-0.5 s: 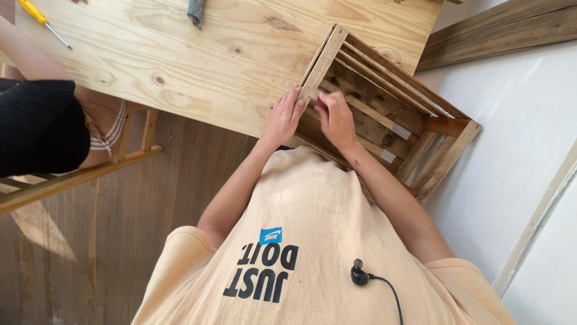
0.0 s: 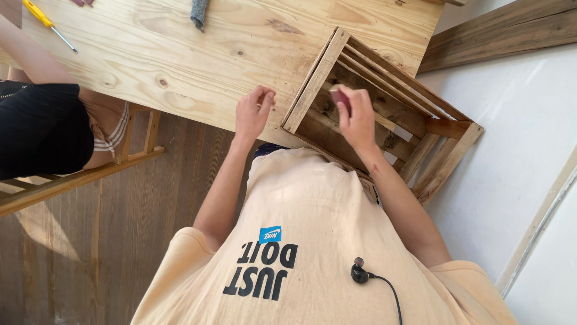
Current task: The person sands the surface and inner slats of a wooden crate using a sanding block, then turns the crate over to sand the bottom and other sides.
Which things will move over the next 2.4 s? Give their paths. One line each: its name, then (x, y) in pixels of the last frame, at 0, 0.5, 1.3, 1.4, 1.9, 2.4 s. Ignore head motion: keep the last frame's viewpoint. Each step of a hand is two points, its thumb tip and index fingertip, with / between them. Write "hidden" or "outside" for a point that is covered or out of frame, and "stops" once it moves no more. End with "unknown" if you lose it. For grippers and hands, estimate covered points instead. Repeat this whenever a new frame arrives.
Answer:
slatted wooden crate: (380, 116) (380, 116) (377, 110) (374, 99) (359, 59) (357, 61)
pink sanding block: (341, 99) (360, 107) (294, 77) (292, 68) (272, 42) (266, 38)
left hand: (273, 94)/(276, 94) (355, 127)/(360, 96) (306, 103)/(296, 74) (303, 93)/(292, 64) (283, 62)/(268, 44) (276, 58)/(262, 38)
right hand: (337, 100)/(339, 86) (355, 111)/(382, 100) (426, 177)/(456, 155) (425, 163)/(455, 143) (421, 112)/(448, 91) (419, 109)/(444, 89)

